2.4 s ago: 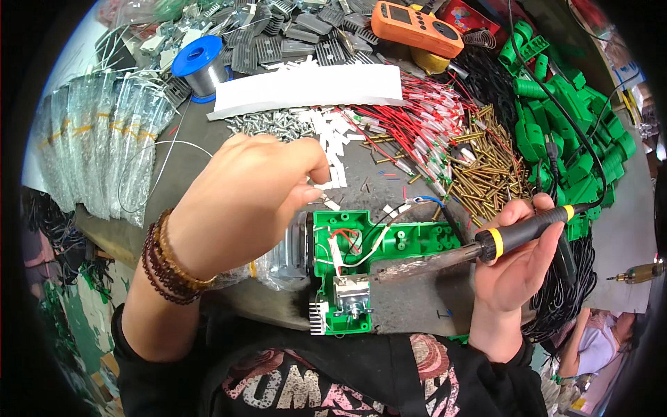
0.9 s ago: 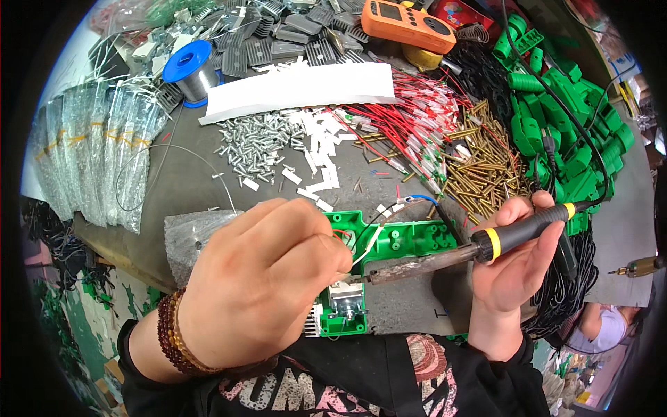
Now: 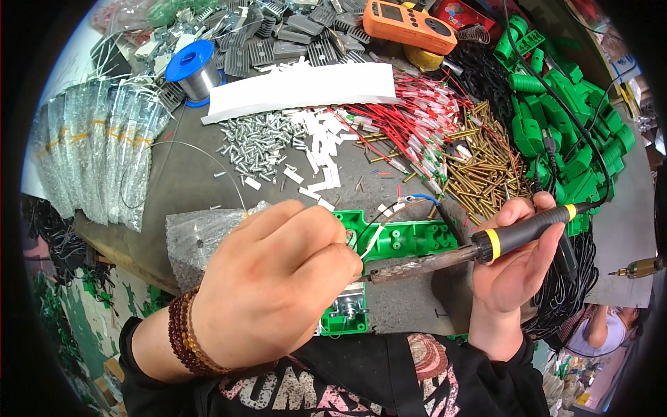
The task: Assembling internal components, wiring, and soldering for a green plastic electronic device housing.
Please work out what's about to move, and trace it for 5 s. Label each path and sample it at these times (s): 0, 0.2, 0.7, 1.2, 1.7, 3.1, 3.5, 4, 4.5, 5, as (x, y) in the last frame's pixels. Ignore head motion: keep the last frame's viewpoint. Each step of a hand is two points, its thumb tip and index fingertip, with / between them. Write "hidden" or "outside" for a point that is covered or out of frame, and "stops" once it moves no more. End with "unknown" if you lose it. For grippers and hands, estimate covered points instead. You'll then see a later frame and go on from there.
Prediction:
black and yellow soldering iron: (492, 245) (490, 244) (488, 246) (489, 249) (495, 254) (600, 199) (499, 42) (490, 40) stops
black power cord with blue and brown leads: (452, 227) (452, 227) (454, 228) (452, 239) (448, 246) (469, 256) (470, 257) (464, 255) stops
left hand: (330, 279)/(341, 270) (329, 265)/(341, 260) (389, 213)/(405, 192) (360, 254)/(377, 234) (340, 280)/(347, 277) (337, 277)/(341, 267) (340, 278)/(344, 265) (333, 274)/(342, 271) (325, 278)/(341, 286) (328, 282)/(350, 281)
right hand: (567, 231)/(540, 190) (568, 228)/(539, 188) (564, 227)/(537, 190) (566, 234)/(540, 195) (573, 244)/(549, 200) (641, 233)/(633, 183) (516, 63)/(518, 41) (402, 325)/(381, 312) (376, 319)/(350, 311) (357, 320)/(364, 290)

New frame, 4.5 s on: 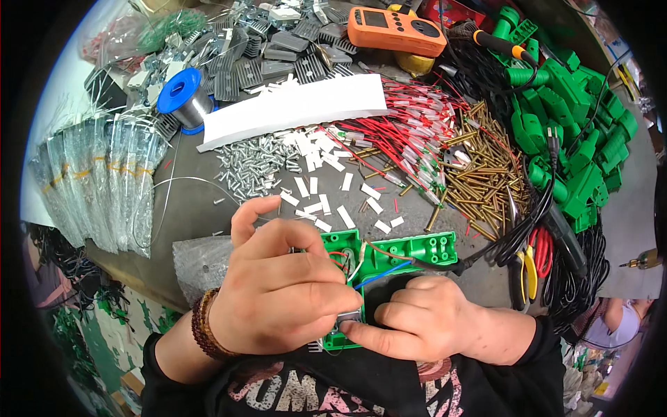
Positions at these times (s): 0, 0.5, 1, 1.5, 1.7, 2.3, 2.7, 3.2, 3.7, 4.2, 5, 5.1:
white sleeved wire: hidden hidden hidden hidden hidden (318, 289) (321, 284) (324, 277) (327, 271) stops
left hand: (326, 297)/(341, 305) (329, 301)/(349, 301) (331, 305)/(348, 306) (324, 307)/(350, 304) (331, 295)/(347, 294) (307, 294)/(310, 275) (305, 300)/(312, 303) (302, 295)/(309, 304) (322, 338)/(305, 311) (343, 347)/(335, 294) (329, 335)/(333, 281) (328, 337)/(331, 280)
right hand: (379, 332)/(353, 327) (361, 334)/(364, 306) (377, 331)/(354, 326) (374, 335)/(355, 329) (373, 333)/(355, 326) (373, 335)/(356, 328) (373, 338)/(359, 328) (368, 335)/(352, 327) (361, 332)/(349, 316) (359, 331)/(360, 310) (468, 260)/(463, 251) (469, 259)/(462, 250)

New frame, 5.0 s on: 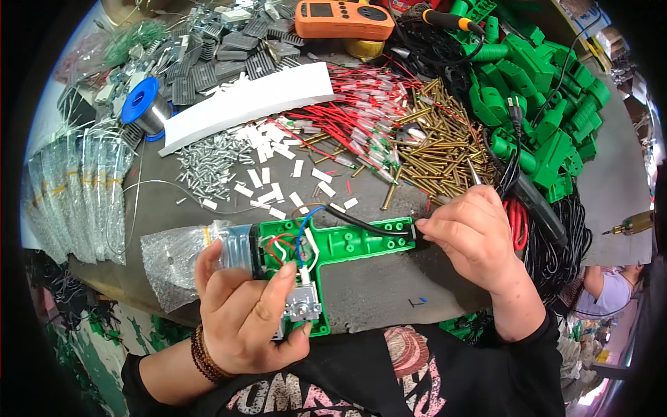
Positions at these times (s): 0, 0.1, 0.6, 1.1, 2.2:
green plastic housing with wrapped heating plate: (311, 247) (309, 248) (297, 249) (276, 251) (272, 255)
left hand: (298, 324)/(290, 267) (297, 326)/(289, 267) (300, 325)/(296, 268) (328, 332)/(291, 275) (314, 329)/(295, 262)
right hand: (433, 236)/(426, 227) (434, 235)/(425, 226) (354, 265)/(329, 233) (316, 278)/(286, 243) (305, 274)/(278, 247)

